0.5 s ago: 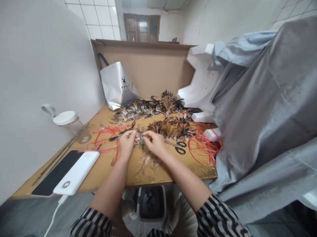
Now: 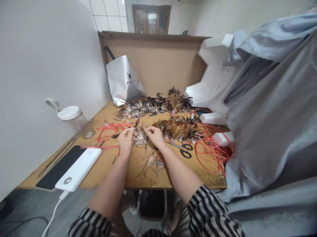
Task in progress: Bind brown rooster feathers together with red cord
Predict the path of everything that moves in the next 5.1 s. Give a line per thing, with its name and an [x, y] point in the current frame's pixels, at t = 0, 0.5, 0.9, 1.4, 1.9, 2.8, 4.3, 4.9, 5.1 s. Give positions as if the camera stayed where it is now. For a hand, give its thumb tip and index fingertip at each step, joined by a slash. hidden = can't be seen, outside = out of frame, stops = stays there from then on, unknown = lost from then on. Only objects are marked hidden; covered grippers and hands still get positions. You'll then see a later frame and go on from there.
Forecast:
left hand: [133, 129]/[135, 130] [127, 129]/[130, 131] [128, 131]/[131, 133] [130, 132]/[132, 135] [130, 133]/[132, 136] [129, 134]/[130, 137] [128, 134]/[129, 137] [130, 136]/[131, 138] [130, 136]/[132, 139]

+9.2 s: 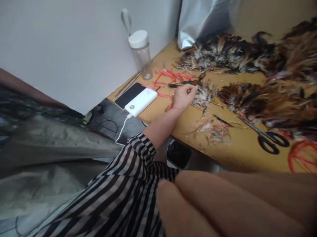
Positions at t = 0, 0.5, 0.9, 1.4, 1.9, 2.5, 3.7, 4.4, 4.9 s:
small grey-brown feather tuft: [204, 93] [204, 93] [204, 93] [204, 93] [204, 93] [205, 89] [204, 85] stops

